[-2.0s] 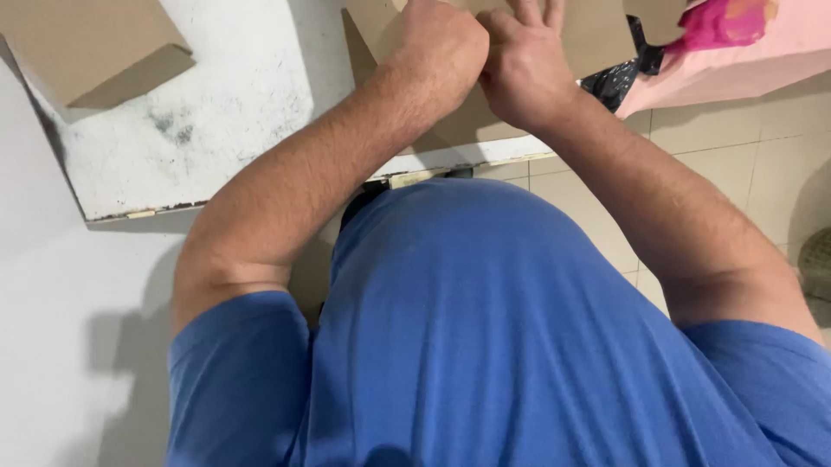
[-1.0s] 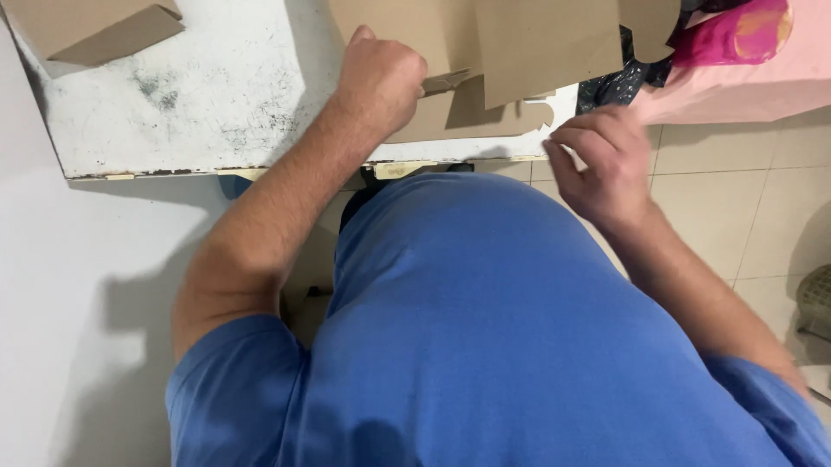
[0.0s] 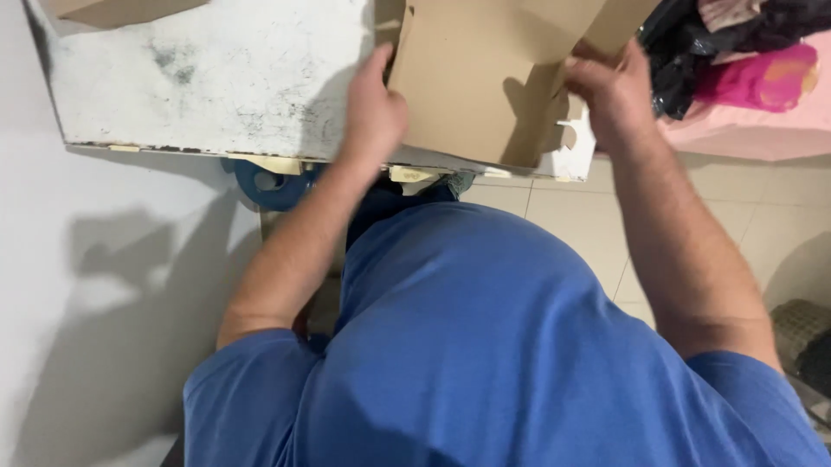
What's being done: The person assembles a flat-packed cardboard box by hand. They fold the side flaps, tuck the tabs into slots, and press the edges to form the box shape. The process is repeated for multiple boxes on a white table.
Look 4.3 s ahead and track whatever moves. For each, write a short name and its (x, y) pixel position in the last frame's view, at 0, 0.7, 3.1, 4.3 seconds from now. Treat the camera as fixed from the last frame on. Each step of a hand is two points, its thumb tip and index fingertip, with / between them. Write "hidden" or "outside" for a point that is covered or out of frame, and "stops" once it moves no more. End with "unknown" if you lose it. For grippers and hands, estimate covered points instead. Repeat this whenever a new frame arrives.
brown cardboard box with hinged lid: (493, 65) (485, 49) (489, 104) (471, 72)
left hand: (390, 88)/(391, 44) (475, 119)/(479, 110) (555, 16)/(539, 25) (542, 44)/(539, 33)
right hand: (575, 60)/(582, 29) (541, 119)/(546, 106) (563, 78)/(570, 82) (556, 78)/(561, 84)

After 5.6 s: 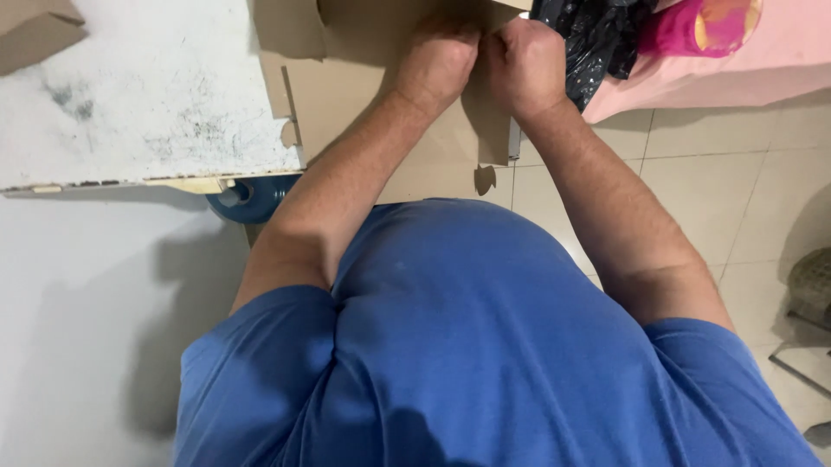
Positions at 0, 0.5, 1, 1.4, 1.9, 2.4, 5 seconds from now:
brown cardboard box with hinged lid: (390, 65) (389, 61) (418, 44) (410, 41) (398, 45) (397, 32) (402, 62)
left hand: (471, 37)/(471, 34) (475, 54)/(474, 48) outside (486, 8)/(470, 11) (471, 17)/(469, 12) (476, 22)/(476, 17) (475, 38)/(471, 31)
right hand: (494, 39)/(501, 43) (495, 33)/(497, 29) (494, 41)/(499, 39) (497, 41)/(506, 41) (489, 52)/(494, 49) (495, 47)/(497, 41) (492, 35)/(492, 28)

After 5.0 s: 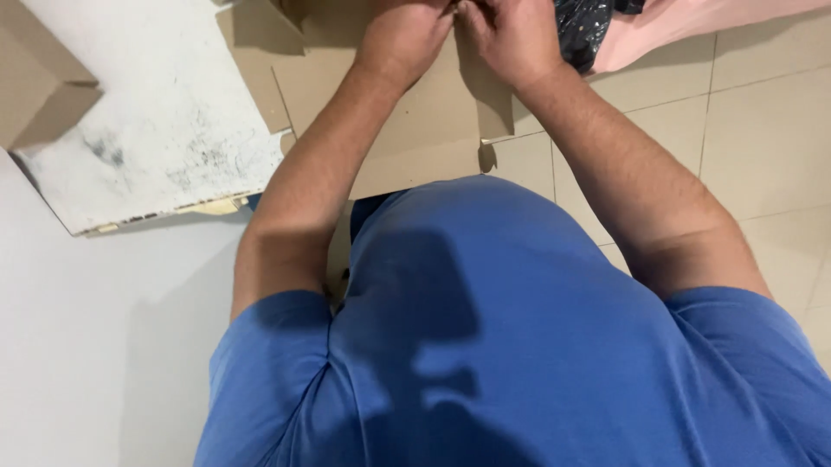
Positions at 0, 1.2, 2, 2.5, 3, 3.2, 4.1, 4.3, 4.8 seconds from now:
brown cardboard box with hinged lid: (383, 58) (375, 19) outside outside (294, 6) outside outside outside (376, 11)
left hand: (454, 14)/(452, 7) outside outside (230, 56)/outside (232, 3)/outside outside (343, 34)/(347, 10) (417, 80)/(415, 71) (504, 10)/(506, 2)
right hand: (470, 9)/outside (509, 63)/outside outside unknown

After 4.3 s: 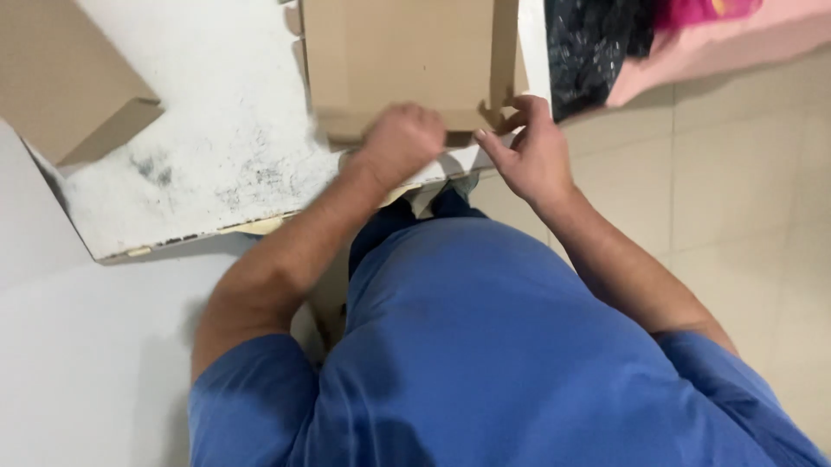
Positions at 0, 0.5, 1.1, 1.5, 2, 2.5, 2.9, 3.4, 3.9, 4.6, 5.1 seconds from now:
brown cardboard box with hinged lid: (409, 45) (395, 80) (389, 80) (375, 78) (384, 93) (402, 114) (396, 89) (393, 86) (398, 88) (336, 113) (346, 112)
left hand: (427, 137)/(425, 129) (504, 83)/(507, 77) (480, 83)/(485, 73) (480, 88)/(494, 69) (479, 82)/(488, 70) (429, 194)/(449, 171) (458, 156)/(447, 157) (461, 153)/(453, 156) (453, 169)/(454, 156) (389, 134)/(386, 113) (360, 155)/(348, 147)
right hand: (483, 136)/(517, 102) (514, 113)/(515, 110) (516, 112)/(518, 104) (501, 101)/(506, 101) (482, 141)/(504, 117) (498, 191)/(477, 161) (480, 186)/(478, 178) (475, 166)/(481, 169) (481, 180)/(491, 163) (453, 169)/(499, 99) (413, 174)/(421, 100)

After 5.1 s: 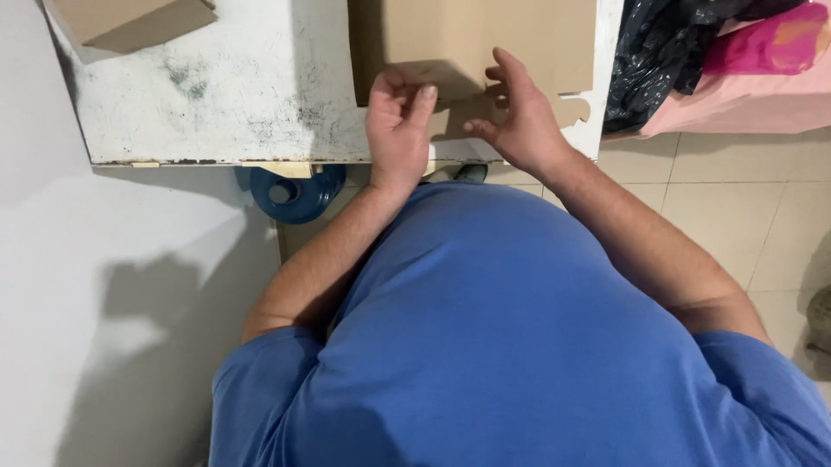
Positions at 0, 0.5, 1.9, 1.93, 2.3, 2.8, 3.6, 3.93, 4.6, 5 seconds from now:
brown cardboard box with hinged lid: (428, 39) (506, 58) (414, 90) (414, 95) (444, 73) (447, 87) (474, 127) (465, 129) (557, 89) (603, 94)
left hand: (429, 89)/(418, 78) (429, 104)/(430, 69) (335, 11)/(353, 13) (337, 19)/(357, 23) (354, 1)/(353, 6) (375, 70)/(365, 27) (306, 69)/(401, 76) (398, 79)/(411, 69) (505, 142)/(440, 39) (507, 162)/(449, 50)
right hand: (468, 128)/(500, 50) (512, 108)/(540, 67) (500, 155)/(489, 94) (498, 165)/(485, 107) (527, 72)/outside (527, 108)/(522, 60) (541, 88)/(542, 69) (551, 86)/(549, 60) (509, 96)/(501, 84) (519, 75)/(512, 60)

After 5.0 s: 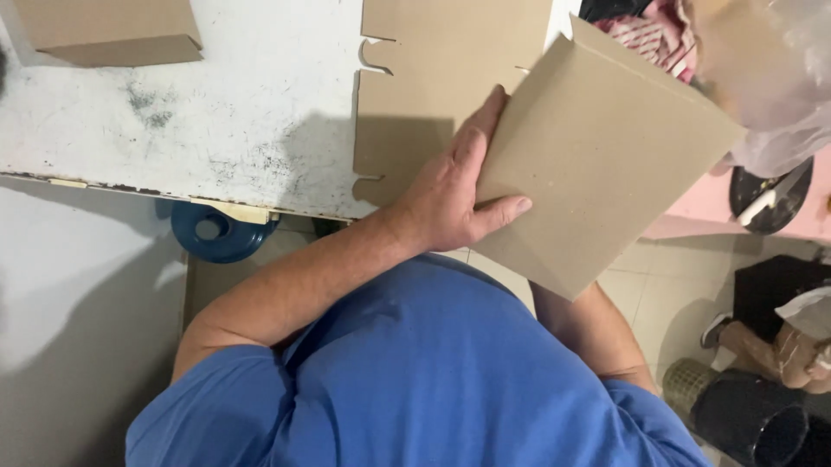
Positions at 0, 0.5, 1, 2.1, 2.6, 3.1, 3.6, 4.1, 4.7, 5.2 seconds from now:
brown cardboard box with hinged lid: (597, 162) (582, 147) (571, 122) (567, 138) (462, 123) (466, 169) (478, 172) (484, 180) (497, 189) (505, 244)
left hand: (525, 203)/(491, 92) (500, 164)/(491, 98) (467, 155)/(451, 110) (440, 158)/(436, 99) (392, 88)/(393, 87) (424, 115)/(421, 110) (423, 150)/(419, 104) (425, 154)/(418, 129) (419, 216)/(425, 159) (419, 194)/(443, 187)
right hand: (515, 130)/(508, 116) (502, 175)/(497, 159) (486, 205)/(482, 186) (461, 142)/(456, 115) (439, 115)/(442, 105) (566, 135)/(567, 127) (530, 142)/(539, 128) (545, 155)/(549, 142) (542, 178)/(563, 151) (557, 188)/(553, 171)

